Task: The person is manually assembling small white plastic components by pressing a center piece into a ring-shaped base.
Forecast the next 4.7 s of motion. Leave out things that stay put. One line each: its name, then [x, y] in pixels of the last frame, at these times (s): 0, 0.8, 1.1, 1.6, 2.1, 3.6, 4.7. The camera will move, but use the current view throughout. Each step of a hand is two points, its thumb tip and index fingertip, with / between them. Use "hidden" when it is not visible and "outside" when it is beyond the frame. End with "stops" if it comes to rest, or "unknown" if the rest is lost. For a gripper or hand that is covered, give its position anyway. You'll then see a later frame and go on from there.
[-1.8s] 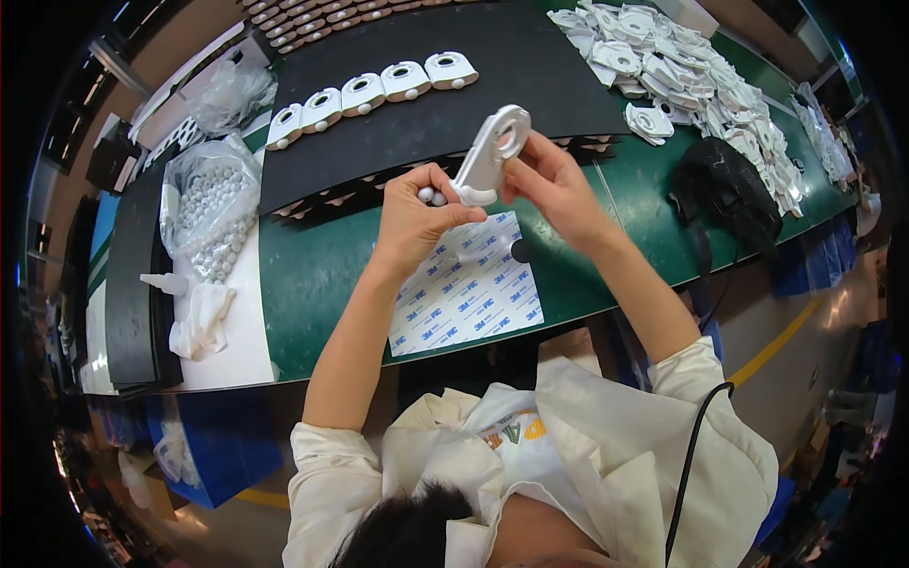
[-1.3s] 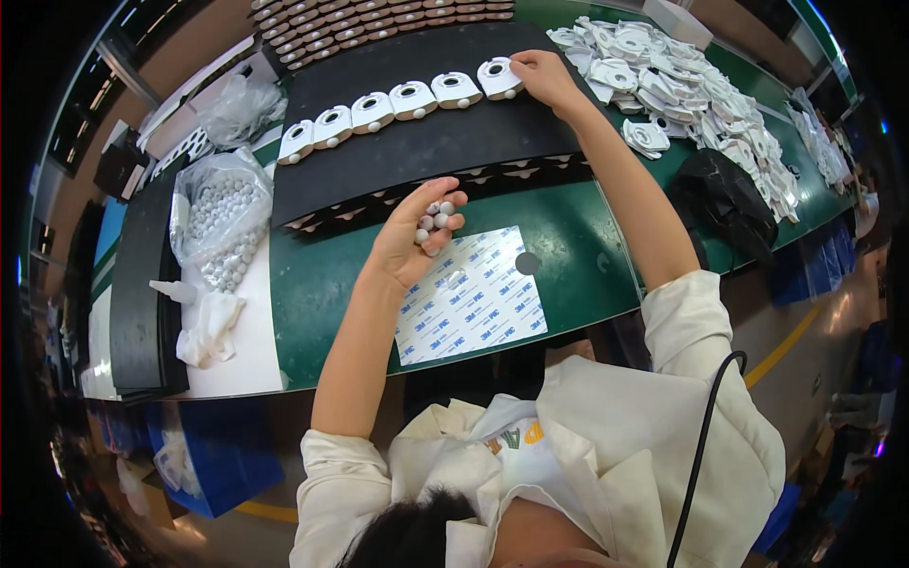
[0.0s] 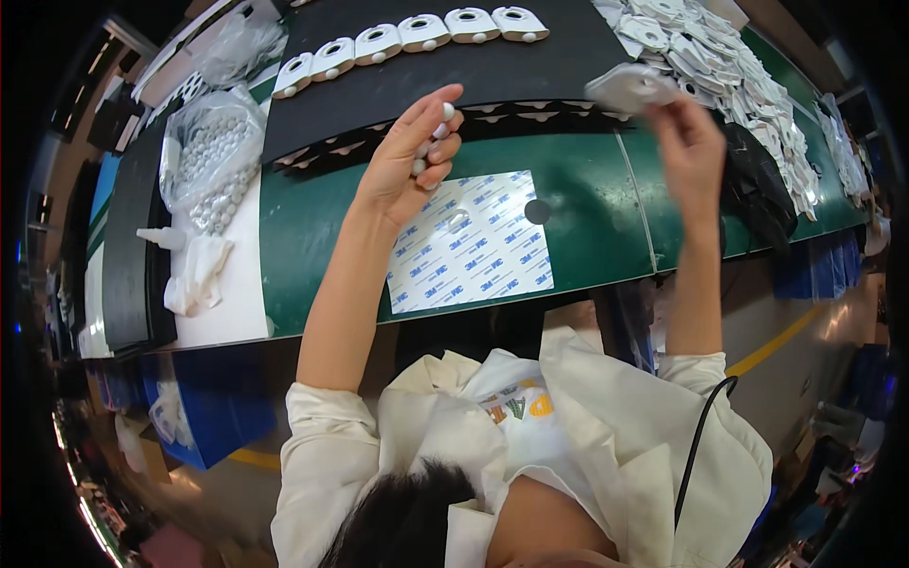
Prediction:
white plastic ring base: [631, 89] [470, 203] [457, 217] [555, 131] [555, 132] [569, 29] [569, 29]
handful of small white ball pieces: [433, 139] [421, 144] [422, 148] [491, 130] [461, 144] [444, 167] [421, 147]
left hand: [435, 101]/[459, 97] [430, 98]/[448, 85] [437, 103]/[449, 84] [490, 135]/[494, 120] [498, 152]/[499, 131] [469, 125]/[480, 118] [424, 97]/[445, 97]
right hand: [652, 110]/[647, 99] [493, 202]/[488, 191] [487, 213]/[478, 198] [559, 143]/[544, 126] [557, 142]/[544, 125] [655, 49]/[657, 45] [521, 185]/[530, 164]

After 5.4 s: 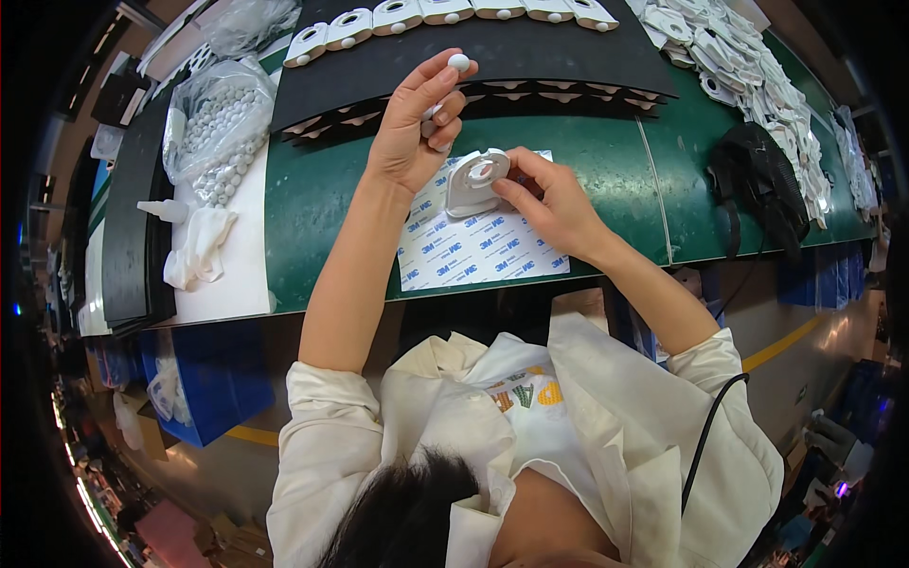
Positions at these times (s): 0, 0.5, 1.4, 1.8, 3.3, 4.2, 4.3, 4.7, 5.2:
white plastic ring base: [476, 183] [470, 197] [578, 144] [563, 155] [641, 9] [629, 15] stops
handful of small white ball pieces: [432, 116] [430, 116] [500, 98] [508, 107] hidden hidden hidden hidden hidden
left hand: [449, 74]/[456, 54] [440, 70]/[452, 58] [498, 103]/[502, 91] [506, 112]/[511, 103] [321, 40]/[289, 29] [325, 49]/[301, 31] [326, 43]/[299, 22] [410, 27]/[409, 7] [446, 45]/[445, 28]
right hand: [501, 186]/[494, 174] [498, 192]/[492, 180] [568, 151]/[582, 130] [568, 162]/[583, 147] [652, 12]/[651, 4] [583, 6]/outside outside [638, 37]/[635, 20] [746, 53]/[774, 57]

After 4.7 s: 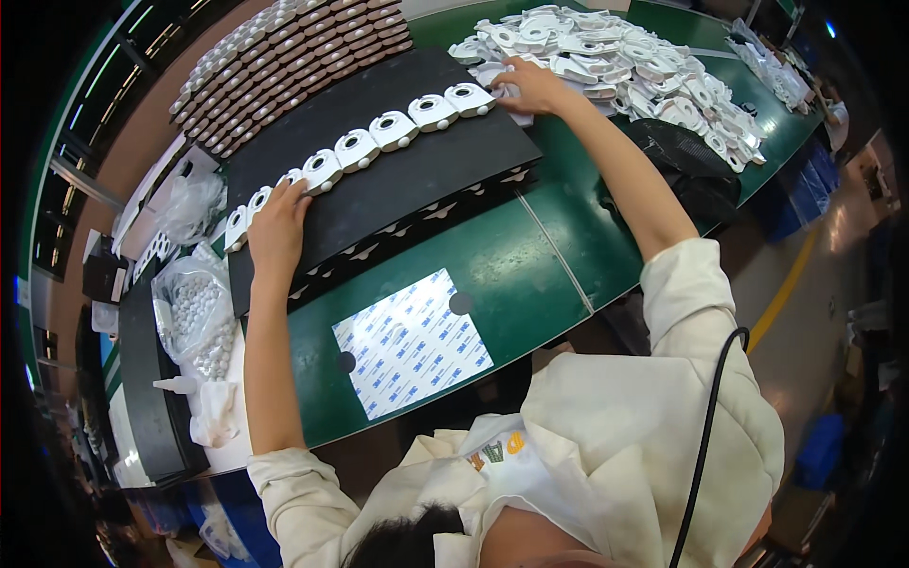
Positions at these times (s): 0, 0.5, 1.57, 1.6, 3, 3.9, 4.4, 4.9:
white plastic ring base: hidden hidden [572, 76] [571, 75] [383, 310] [387, 335] [428, 227] [426, 231]
handful of small white ball pieces: hidden hidden [371, 286] [369, 290] [325, 270] [348, 228] [375, 239] [395, 247]
left hand: [307, 200]/[300, 181] [330, 216]/[325, 201] [383, 256]/[392, 246] [381, 254]/[390, 246] [323, 239]/[328, 228] [340, 237]/[350, 212] [367, 243]/[377, 233] [386, 248]/[394, 244]
right hand: [504, 101]/[496, 85] [607, 51]/[636, 33] [583, 73]/[587, 56] [583, 74]/[592, 55] [410, 304]/[402, 294] [414, 315]/[404, 309] [442, 228]/[426, 218] [443, 226]/[424, 217]

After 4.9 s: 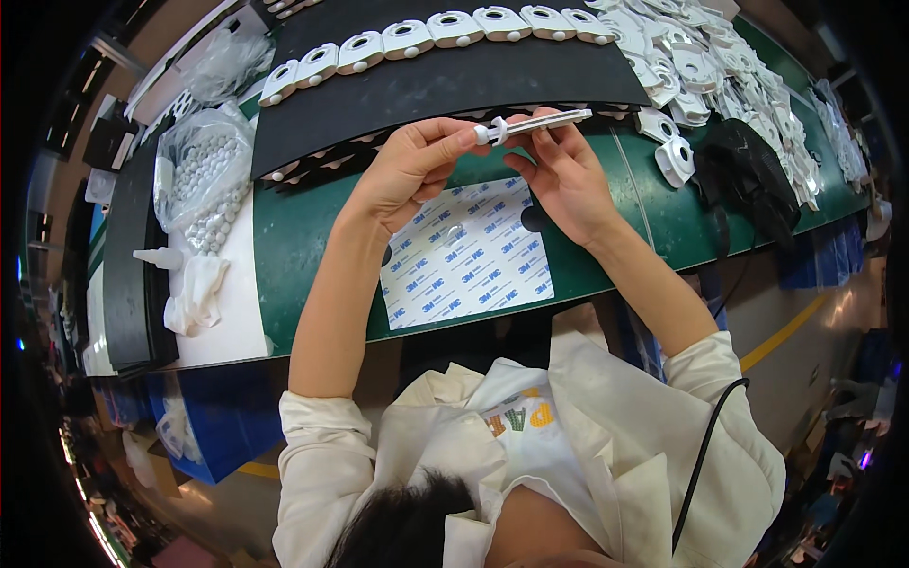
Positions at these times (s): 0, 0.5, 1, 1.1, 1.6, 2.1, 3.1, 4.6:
white plastic ring base: [540, 124] [538, 122] [327, 70] [300, 115] [276, 128] stops
white plastic ring base: [675, 160] [675, 160] [675, 160] [675, 160] [675, 160] [675, 156] [465, 209] [554, 131]
handful of small white ball pieces: [481, 135] [459, 155] [439, 175] [450, 170] [442, 171] [433, 173] [448, 96] [482, 137]
left hand: [475, 131]/[478, 132] [498, 142]/[481, 169] [458, 113]/[484, 141] [464, 126]/[479, 141] [462, 122]/[470, 142] [465, 110]/[469, 136] [439, 101]/[449, 95] [480, 146]/[483, 120]
right hand: [546, 129]/[527, 113] [543, 130]/[524, 119] [356, 60]/[362, 29] [311, 97]/[320, 77] [321, 100]/[325, 81] [655, 166]/[666, 152] [489, 214]/[479, 203] [558, 144]/[539, 126]

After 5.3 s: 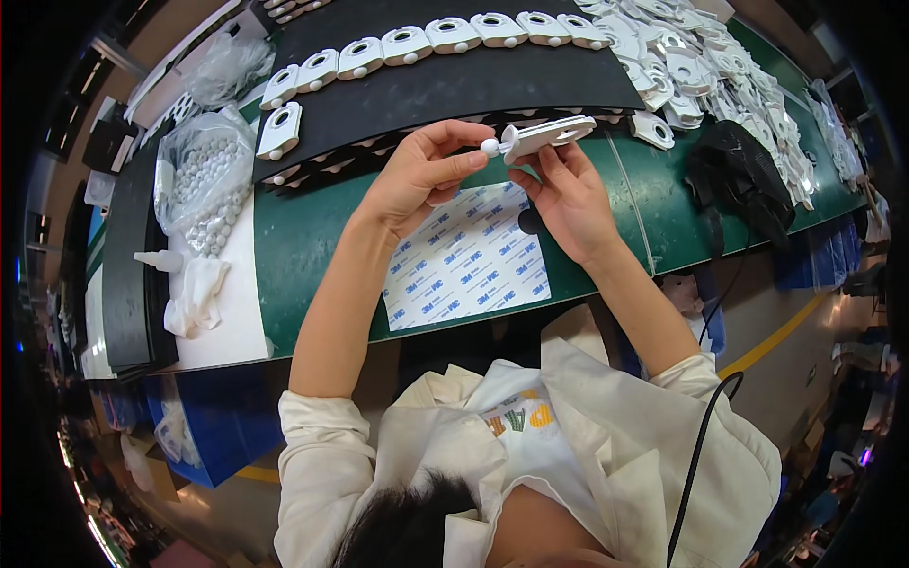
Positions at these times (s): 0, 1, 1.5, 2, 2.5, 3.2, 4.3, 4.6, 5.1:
white plastic ring base: [547, 138] [431, 57] [315, 115] stops
white plastic ring base: [652, 129] [652, 129] [652, 129] [652, 129] [649, 146] [611, 195] [456, 212] [442, 233] [541, 140]
handful of small white ball pieces: [490, 146] [454, 176] [439, 190] [448, 148] [465, 133] [463, 114] [441, 99] [442, 99] [478, 134]
left hand: [489, 161]/[489, 138] [493, 148]/[476, 135] [461, 152]/[474, 146] [447, 118]/[467, 145] [460, 120]/[471, 129] [454, 113]/[470, 109] [432, 106]/[442, 93] [431, 107]/[445, 90] [473, 141]/[474, 119]
right hand: [551, 147]/[531, 134] [472, 70]/[464, 42] [332, 101]/[339, 95] [529, 51]/[524, 35] [646, 163]/[648, 144] [621, 200]/[626, 167] [479, 213]/[472, 203] [472, 223]/[467, 209] [542, 153]/[519, 137]

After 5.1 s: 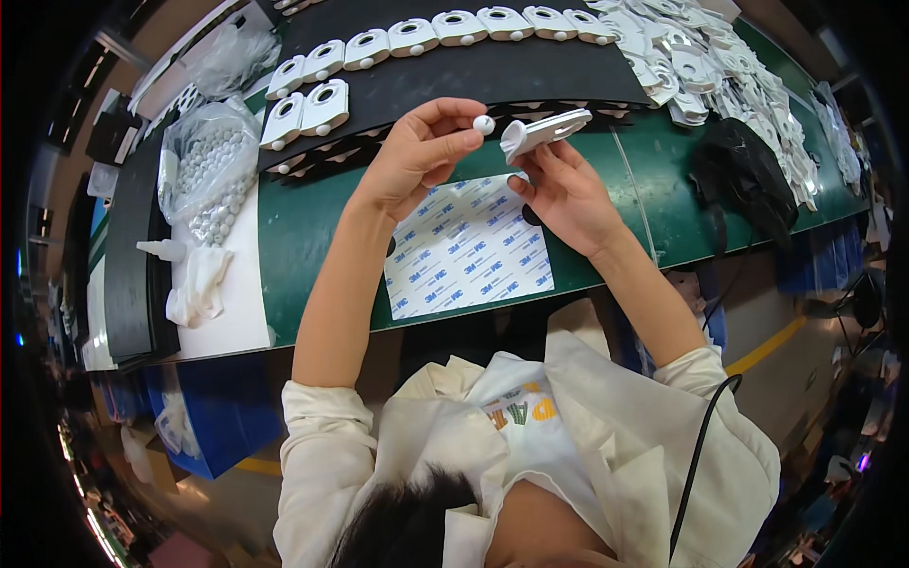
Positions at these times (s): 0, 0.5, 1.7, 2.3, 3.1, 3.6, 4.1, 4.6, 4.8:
white plastic ring base: [545, 132] [551, 129] [376, 88] stops
white plastic ring base: hidden hidden hidden hidden [653, 131] [637, 134] [458, 201] [462, 207] [448, 224]
handful of small white ball pieces: [483, 125] [494, 139] [306, 113] [415, 88] [452, 107] [453, 94] [426, 80] stops
left hand: [478, 132]/[479, 111] [494, 157]/[490, 131] [292, 119]/[266, 96] [395, 81]/[419, 78] [448, 110]/[451, 99] [442, 100]/[456, 85] [416, 90]/[426, 71] stops
right hand: [547, 145]/[524, 130] [553, 140]/[534, 124] [388, 77]/[396, 60] [654, 54]/[663, 47] [645, 123]/[669, 114] [649, 146]/[654, 139] [480, 206]/[475, 198] [486, 207]/[480, 196] [477, 216]/[471, 205]

